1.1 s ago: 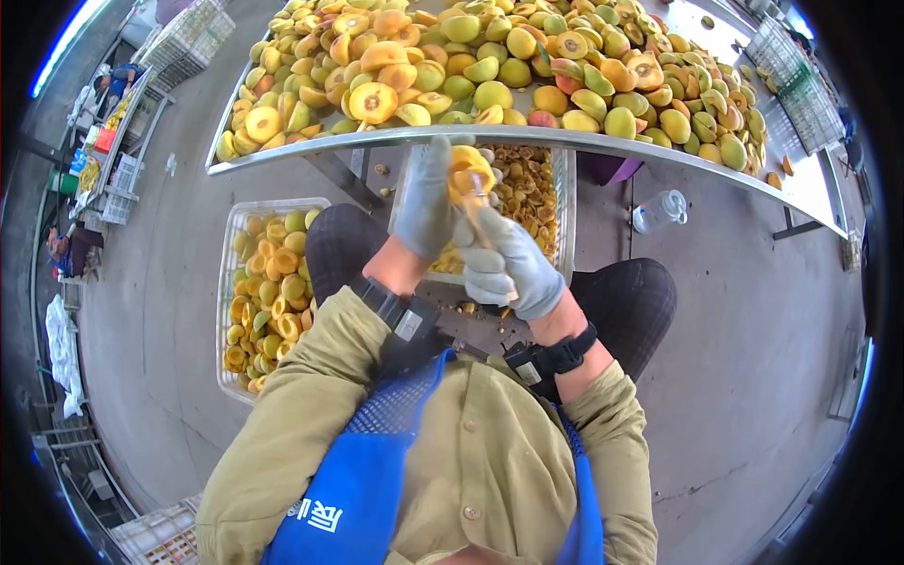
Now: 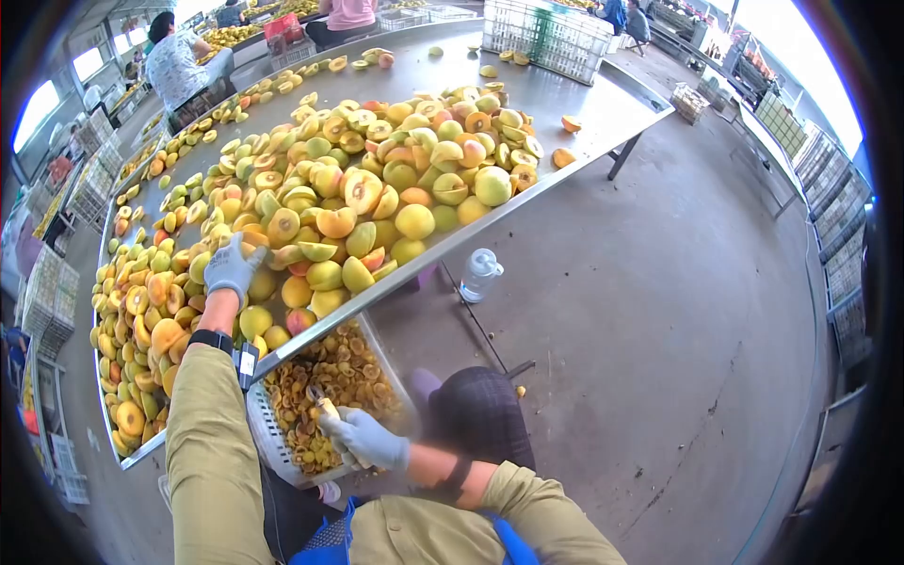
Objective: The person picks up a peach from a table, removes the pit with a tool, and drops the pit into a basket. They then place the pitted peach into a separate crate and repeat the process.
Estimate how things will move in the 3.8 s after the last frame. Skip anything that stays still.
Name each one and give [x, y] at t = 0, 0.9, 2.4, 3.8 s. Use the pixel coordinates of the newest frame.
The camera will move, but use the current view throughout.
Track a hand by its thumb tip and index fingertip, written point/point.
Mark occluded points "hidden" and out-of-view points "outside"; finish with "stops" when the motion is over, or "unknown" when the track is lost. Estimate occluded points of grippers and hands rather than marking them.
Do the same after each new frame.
wooden-handled pitting tool: [329, 411] [265, 460] [278, 484] [313, 435]
yellow peach half: [250, 247] [230, 438] [258, 451] hidden
left hand: [262, 248]/[237, 233] [192, 438]/[216, 410] [225, 449]/[261, 426] [199, 273]/[191, 257]
right hand: [320, 418]/[326, 436] [261, 474]/[277, 478] [277, 465]/[284, 499] [330, 455]/[331, 451]

